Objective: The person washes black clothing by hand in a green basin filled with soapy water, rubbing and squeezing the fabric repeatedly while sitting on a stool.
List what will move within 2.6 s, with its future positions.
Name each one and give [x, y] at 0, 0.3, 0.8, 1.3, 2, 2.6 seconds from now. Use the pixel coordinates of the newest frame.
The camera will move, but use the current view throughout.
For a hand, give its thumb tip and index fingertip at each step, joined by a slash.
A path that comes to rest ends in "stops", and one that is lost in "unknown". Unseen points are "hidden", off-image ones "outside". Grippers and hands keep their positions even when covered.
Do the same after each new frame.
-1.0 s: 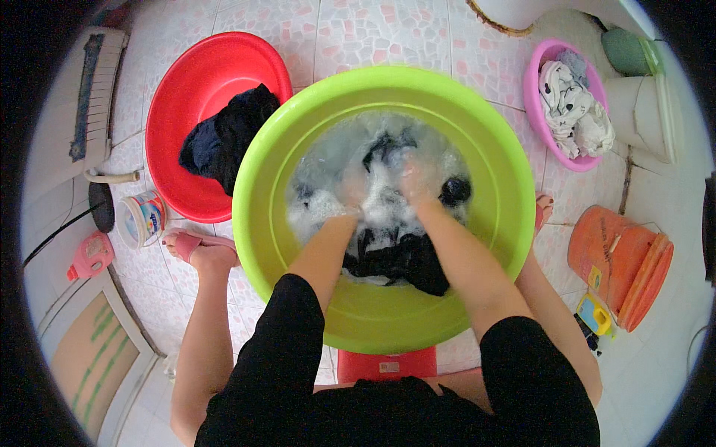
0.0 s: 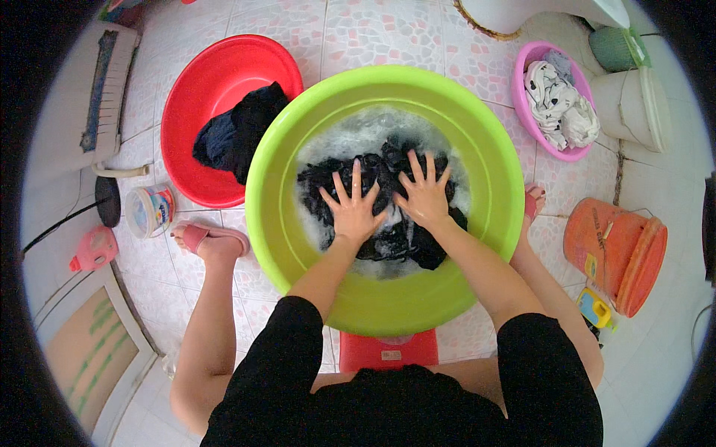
wet black garment: [383, 201] [386, 215] [389, 181] [388, 231] [393, 265] [382, 185]
left hand: [385, 211]/[375, 184] [384, 190]/[374, 164] [324, 162]/[315, 147] [242, 171]/[285, 154] [165, 182]/[201, 158] [378, 199]/[373, 163]
right hand: [397, 197]/[401, 174] [398, 173]/[400, 154] [444, 162]/[448, 147] [544, 152]/[514, 141] [640, 154]/[616, 131] [394, 191]/[397, 159]

